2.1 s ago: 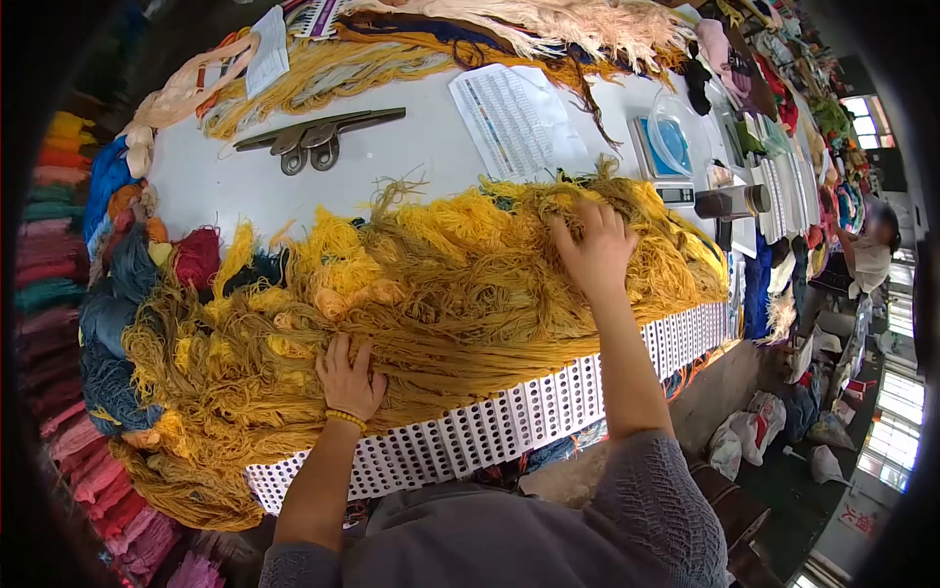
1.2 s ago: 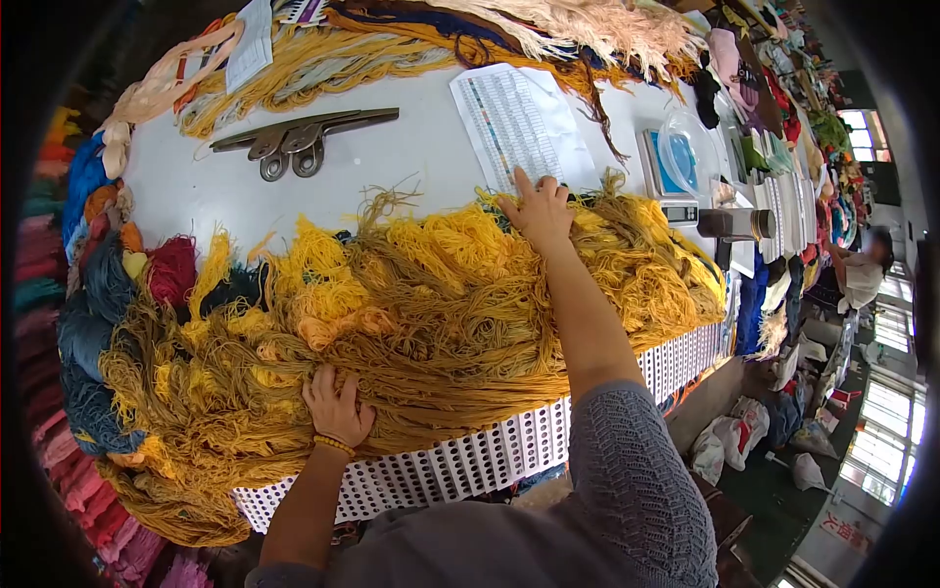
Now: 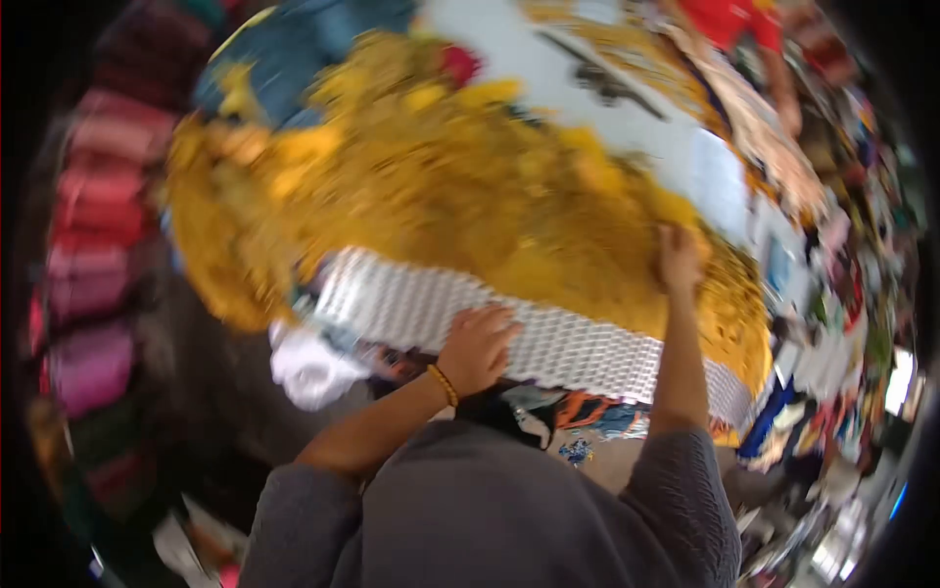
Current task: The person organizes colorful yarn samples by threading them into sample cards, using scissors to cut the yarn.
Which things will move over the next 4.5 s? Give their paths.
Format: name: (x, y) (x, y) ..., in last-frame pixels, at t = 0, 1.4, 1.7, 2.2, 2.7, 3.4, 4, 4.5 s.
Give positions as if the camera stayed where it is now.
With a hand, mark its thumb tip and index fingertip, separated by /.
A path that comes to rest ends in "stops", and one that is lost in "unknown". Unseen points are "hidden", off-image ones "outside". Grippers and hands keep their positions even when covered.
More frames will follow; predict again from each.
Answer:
white woven sack: (313, 367) (303, 337) (288, 343) (293, 350) (261, 359) (268, 360) stops
large teal-blue yarn bundle: hidden (255, 356) (255, 356) (255, 356) (269, 361) (252, 368) (278, 363) (274, 367)
left hand: (503, 350)/(515, 326) (288, 375)/(286, 374) (265, 370)/(262, 365) (260, 369)/(261, 366) (254, 375)/(254, 371) (253, 379)/(252, 374) stops
right hand: (663, 228)/(680, 228) (287, 302)/(289, 294) (303, 322)/(309, 315) (342, 374)/(349, 374) (307, 339)/(304, 330) (303, 336)/(296, 332) (329, 336)/(328, 337) (325, 344)/(313, 341)

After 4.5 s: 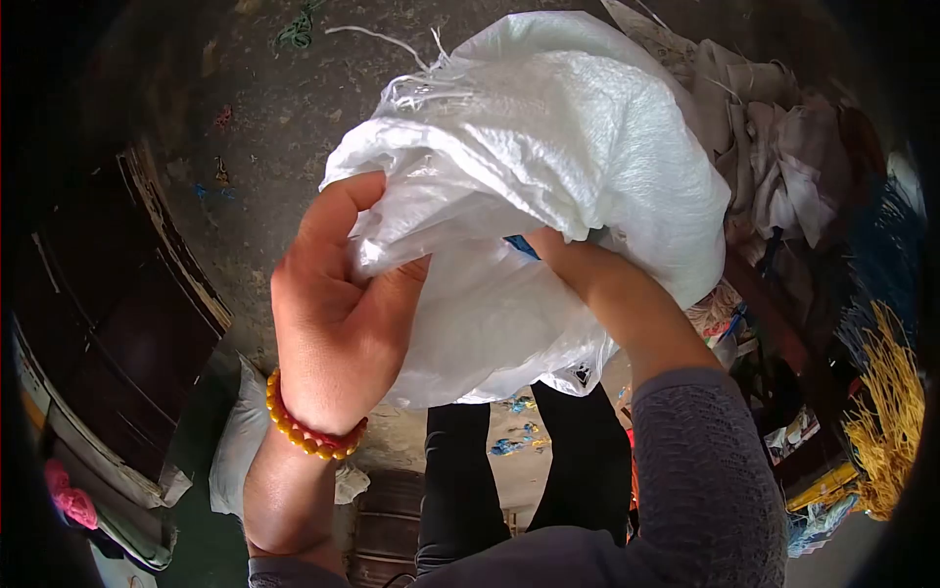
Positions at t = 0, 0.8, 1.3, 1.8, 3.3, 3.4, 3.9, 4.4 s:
white woven sack: (521, 206) (581, 241) (584, 249) (614, 396) stops
large teal-blue yarn bundle: (523, 245) (623, 304) (648, 566) hidden hidden hidden hidden hidden
left hand: (413, 256)/(386, 183) (412, 264)/(384, 215) (411, 317)/(374, 269) outside unknown
right hand: (516, 192)/(496, 154) (648, 303)/(608, 258) (723, 552)/(665, 480) unknown

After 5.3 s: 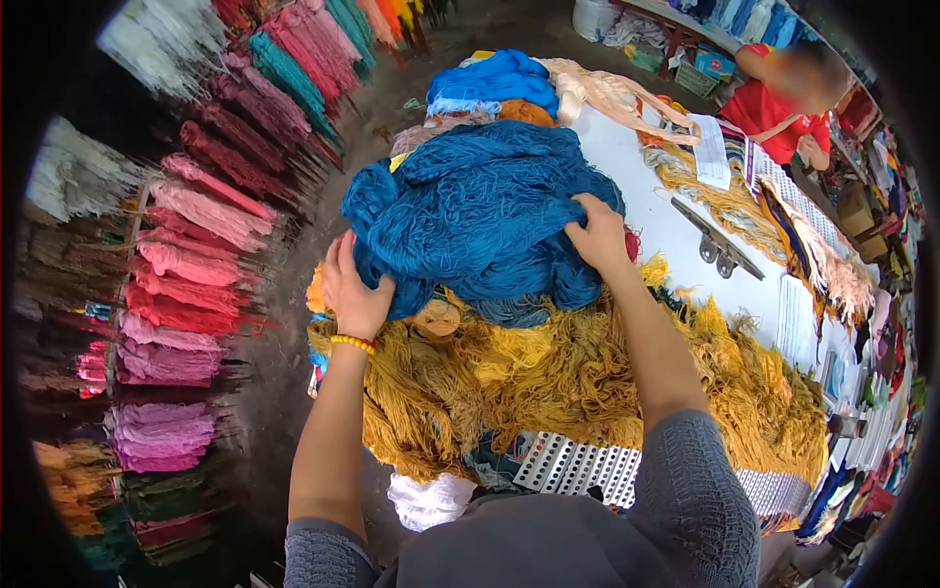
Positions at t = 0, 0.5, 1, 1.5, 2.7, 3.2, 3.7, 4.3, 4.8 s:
teal-blue yarn skein: hidden hidden (486, 314) (552, 355) (571, 441) (579, 473) (644, 550) outside hidden
left hand: (381, 275)/(350, 232) (400, 257)/(381, 231) (377, 368)/(349, 327) (430, 436)/(425, 407) (494, 529)/(507, 523) (491, 504)/(499, 490) (616, 535)/(621, 531) outside unknown
right hand: (572, 225)/(575, 205) (582, 250)/(591, 220) (582, 247)/(567, 217) (661, 315)/(678, 299) (592, 474)/(566, 468) (635, 505)/(636, 491) outside/(690, 576) unknown

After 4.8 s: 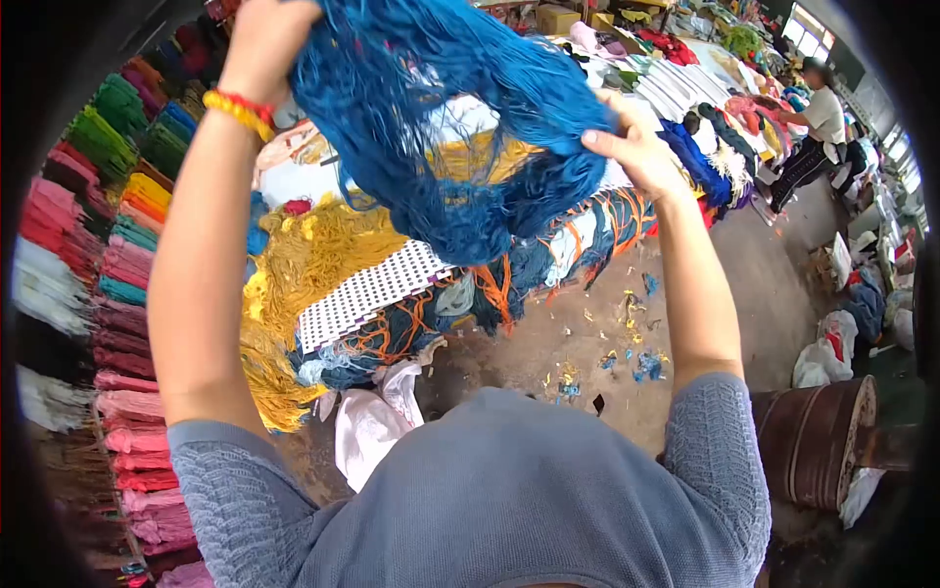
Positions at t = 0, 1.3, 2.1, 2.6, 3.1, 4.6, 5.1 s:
teal-blue yarn skein: (455, 125) (391, 164) (417, 157) (394, 146) hidden (405, 179) (440, 192)
left hand: (315, 3)/outside (293, 218)/(294, 172) (374, 192)/(391, 177) (336, 153)/(369, 141) unknown
right hand: (586, 142)/(577, 100) (414, 112)/(417, 101) (434, 78)/(438, 66) (424, 51)/(419, 44) unknown

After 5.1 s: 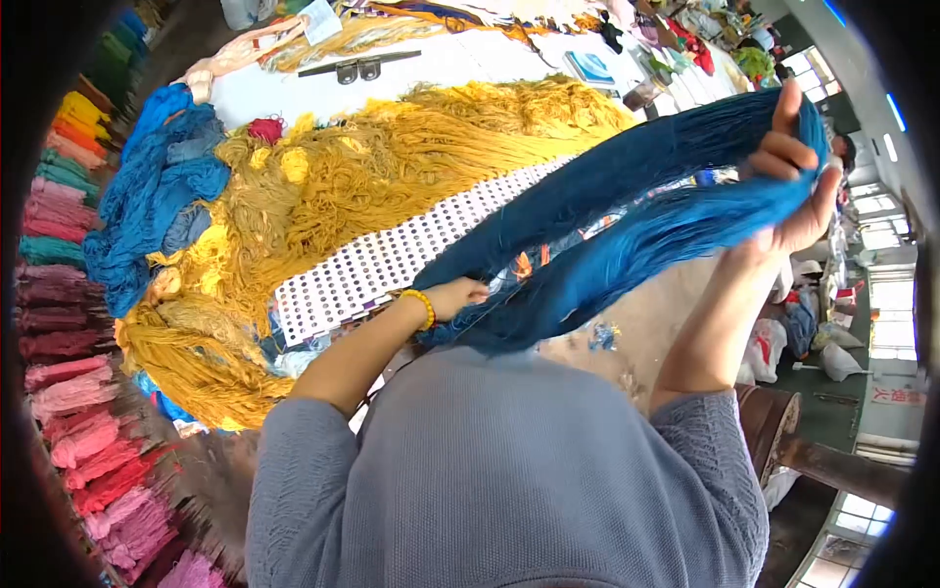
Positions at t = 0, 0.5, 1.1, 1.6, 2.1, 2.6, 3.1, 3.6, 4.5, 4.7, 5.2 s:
teal-blue yarn skein: (617, 220) (670, 226) (626, 242) (708, 273) (666, 294) (619, 317) (543, 471) (463, 515) (201, 494) (174, 539) (398, 479)
left hand: (481, 294)/(487, 292) (607, 234)/(625, 233) (693, 150)/(691, 133) (745, 233)/(739, 222) unknown
right hand: (843, 194)/(793, 90) (825, 209)/(725, 121) (651, 358)/(617, 350) (702, 336)/(701, 327) unknown

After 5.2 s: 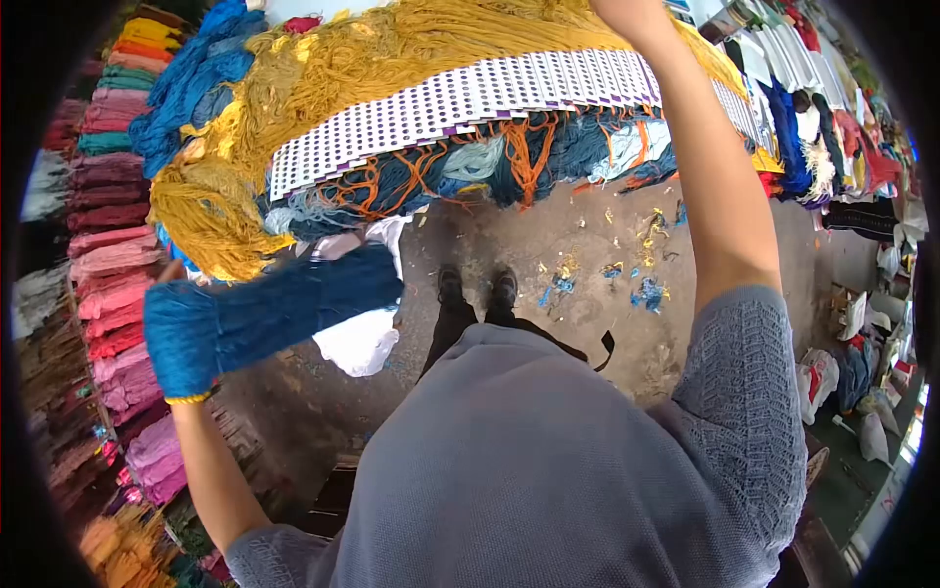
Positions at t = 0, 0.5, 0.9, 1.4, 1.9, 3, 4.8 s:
teal-blue yarn skein: (264, 313) (301, 273) (288, 176) (311, 135) (281, 133) (288, 102) (416, 100)
left hand: (194, 289)/(185, 260) (293, 247)/(292, 219) (320, 159)/(324, 138) (346, 118)/(328, 85) (238, 86)/(293, 63) (340, 65)/(340, 67) (472, 56)/(469, 59)
right hand: outside outside (548, 100)/(555, 102) (538, 122)/(548, 123) (543, 112)/(550, 115) (453, 34)/(459, 42) (569, 13)/(567, 18)

